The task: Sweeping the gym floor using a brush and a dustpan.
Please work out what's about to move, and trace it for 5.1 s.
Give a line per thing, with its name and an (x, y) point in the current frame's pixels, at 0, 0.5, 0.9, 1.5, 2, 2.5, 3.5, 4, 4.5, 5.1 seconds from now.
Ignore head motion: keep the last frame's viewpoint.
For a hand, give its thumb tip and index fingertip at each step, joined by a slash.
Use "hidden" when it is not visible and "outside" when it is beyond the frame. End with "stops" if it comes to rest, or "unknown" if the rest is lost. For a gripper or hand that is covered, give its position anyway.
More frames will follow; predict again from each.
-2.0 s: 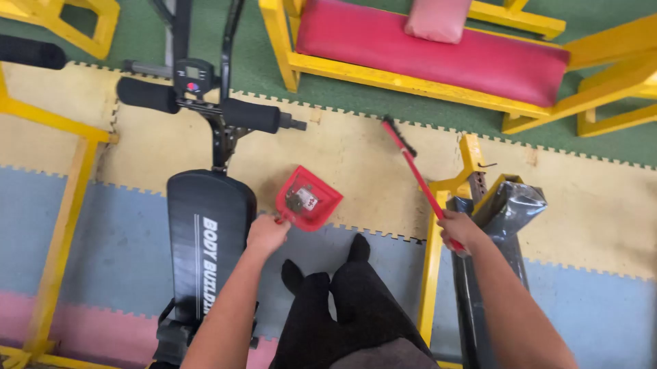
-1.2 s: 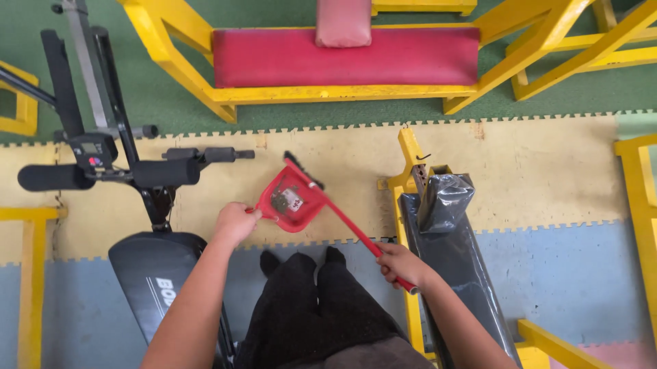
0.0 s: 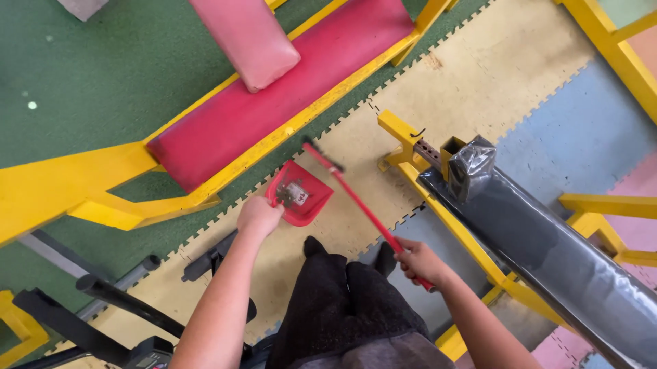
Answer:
red long-handled dustpan: (299, 195) (297, 194) (299, 199) (349, 134) (396, 84) (437, 47) (446, 15) (460, 17) (510, 14) (566, 40)
red brush with black bristles: (360, 205) (330, 222) (368, 211) (418, 118) (503, 68) (555, 94) (506, 64) (460, 78) (531, 49) (597, 122)
left hand: (282, 208)/(276, 213) (285, 206)/(275, 206) (273, 216)/(265, 229) (318, 166)/(312, 170) (368, 107)/(355, 101) (410, 61)/(399, 58) (424, 24)/(414, 30) (439, 19)/(429, 26) (493, 10)/(486, 10) (547, 22)/(541, 26)
right hand: (396, 256)/(390, 240) (344, 264)/(341, 257) (396, 246)/(386, 233) (448, 132)/(455, 137) (528, 96)/(535, 102) (550, 121)/(547, 121) (515, 96)/(505, 94) (435, 102)/(435, 105) (535, 79)/(537, 81) (578, 144)/(575, 146)

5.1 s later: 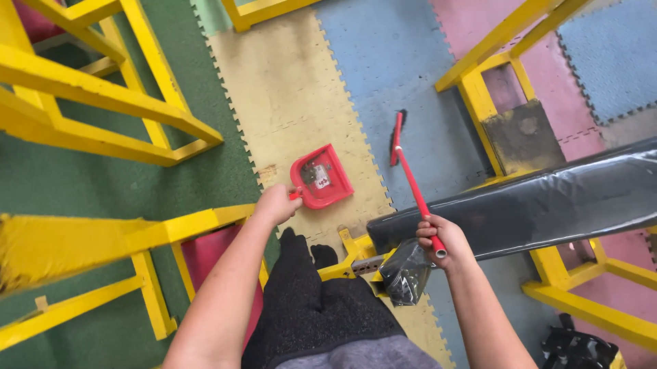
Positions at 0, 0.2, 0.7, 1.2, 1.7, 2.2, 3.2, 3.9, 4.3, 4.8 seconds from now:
red long-handled dustpan: (320, 178) (326, 173) (338, 160) (350, 145) (355, 144) (358, 146) (359, 140) (395, 104) (392, 100) (392, 99)
red brush with black bristles: (412, 182) (430, 188) (345, 198) (406, 202) (361, 195) (410, 191) (373, 173) (477, 163) (397, 154) (468, 143)
left hand: (300, 201)/(298, 191) (311, 186)/(307, 176) (325, 162)/(316, 159) (331, 143)/(325, 145) (327, 148)/(316, 151) (332, 150)/(320, 154) (320, 132)/(311, 133) (365, 111)/(355, 118) (383, 107)/(371, 107) (374, 107)/(365, 116)
right hand: (428, 214)/(430, 221) (432, 211)/(432, 214) (330, 230)/(328, 228) (384, 231)/(385, 223) (357, 230)/(361, 218) (379, 212)/(377, 211) (363, 196)/(363, 198) (463, 178)/(461, 179) (388, 188)/(388, 183) (463, 169)/(460, 165)

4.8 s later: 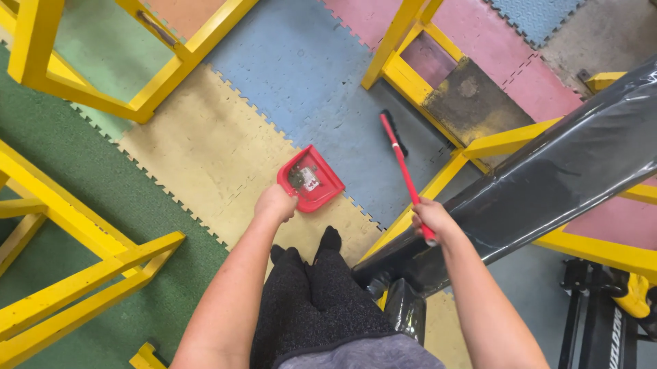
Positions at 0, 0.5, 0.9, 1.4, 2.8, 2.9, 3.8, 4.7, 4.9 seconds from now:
red long-handled dustpan: (309, 180) (300, 179) (286, 144) (269, 120) (289, 99) (287, 105) (253, 97) (243, 98) (241, 101)
red brush with black bristles: (407, 176) (335, 204) (413, 177) (296, 171) (345, 142) (335, 144) (309, 111) (305, 123) (329, 93)
left hand: (295, 198)/(290, 211) (279, 194)/(270, 197) (265, 159)/(257, 158) (260, 135)/(253, 139) (272, 117)/(269, 126) (268, 118)/(264, 128) (248, 114)/(242, 122) (241, 114)/(235, 120) (239, 119)/(234, 125)
right hand: (412, 208)/(408, 199) (352, 245)/(349, 230) (411, 203)/(410, 197) (298, 210)/(304, 196) (353, 177)/(352, 168) (359, 173)/(353, 165) (338, 132)/(332, 130) (335, 144)/(329, 138) (366, 108)/(356, 106)

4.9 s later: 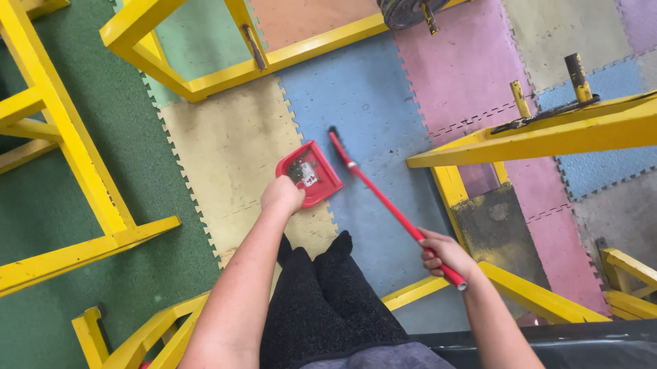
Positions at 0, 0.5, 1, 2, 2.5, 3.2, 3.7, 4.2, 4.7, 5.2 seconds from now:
red long-handled dustpan: (309, 175) (296, 182) (295, 172) (327, 101) (318, 95) (304, 89) (305, 95) (297, 116) (280, 173) (256, 222)
red brush with black bristles: (390, 205) (328, 225) (346, 201) (367, 149) (444, 86) (340, 128) (415, 81) (347, 143) (390, 108) (303, 234)
left hand: (300, 193)/(292, 192) (289, 199)/(285, 210) (269, 176)/(261, 193) (319, 120)/(317, 128) (285, 118)/(279, 125) (292, 110)/(280, 121) (296, 113)/(288, 125) (290, 135)/(292, 149) (247, 218)/(242, 219) (253, 245)/(251, 252)
right hand: (419, 242)/(408, 226) (331, 260)/(328, 251) (355, 242)/(353, 237) (377, 186)/(374, 182) (456, 116)/(450, 115) (364, 168)/(362, 148) (431, 111)/(425, 107) (379, 171)/(372, 158) (411, 125)/(414, 125) (335, 252)/(329, 249)

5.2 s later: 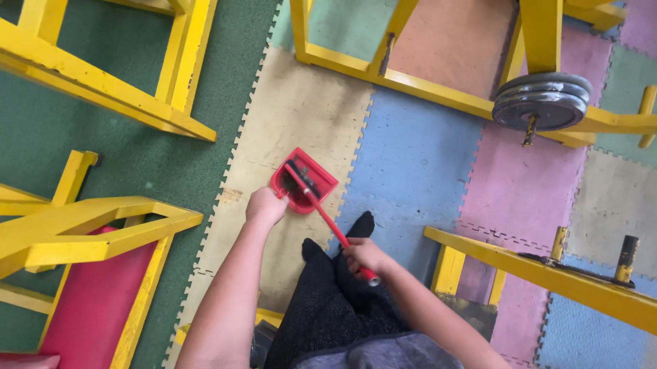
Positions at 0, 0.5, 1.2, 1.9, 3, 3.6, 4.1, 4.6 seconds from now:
red long-handled dustpan: (302, 182) (270, 200) (261, 199) (282, 144) (248, 165) (243, 182) (234, 218) (232, 240)
red brush with black bristles: (328, 219) (400, 181) (324, 210) (364, 85) (303, 64) (300, 149) (322, 143) (290, 210)
left hand: (286, 198)/(279, 202) (243, 217)/(240, 226) (239, 221)/(235, 225) (261, 176)/(254, 180) (238, 215)/(235, 221) (241, 222)/(244, 231) (229, 249)/(225, 253) (209, 285)/(205, 285)
right hand: (345, 252)/(340, 247) (428, 205)/(423, 203) (355, 236)/(348, 225) (382, 111)/(379, 110) (323, 83)/(325, 89) (345, 143)/(334, 145) (340, 164)/(342, 167) (335, 222)/(326, 214)

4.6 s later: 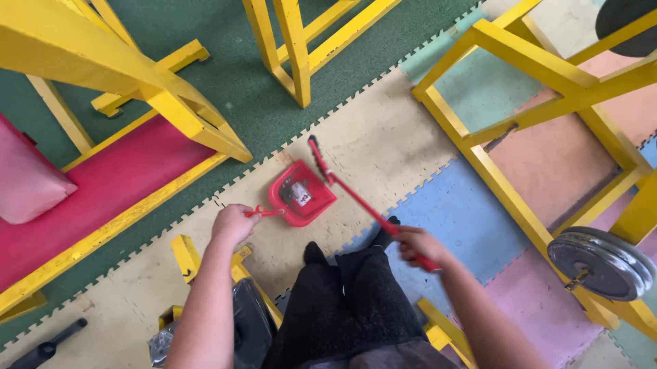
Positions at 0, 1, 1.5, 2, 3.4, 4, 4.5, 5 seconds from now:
red long-handled dustpan: (300, 195) (282, 205) (342, 166) (383, 117) (417, 68) (397, 48) (417, 79) (474, 150)
red brush with black bristles: (362, 204) (329, 217) (390, 190) (464, 128) (496, 154) (391, 90) (452, 131) (497, 217)
left hand: (259, 216)/(253, 214) (247, 228)/(241, 239) (299, 194)/(296, 205) (350, 143)/(346, 154) (376, 63)/(366, 68) (381, 56)/(370, 61) (376, 69)/(367, 74) (440, 125)/(430, 128)
right hand: (397, 239)/(388, 227) (356, 238)/(348, 232) (413, 220)/(405, 214) (480, 154)/(475, 155) (497, 167)/(494, 170) (380, 114)/(384, 113) (441, 164)/(439, 156) (484, 233)/(482, 234)

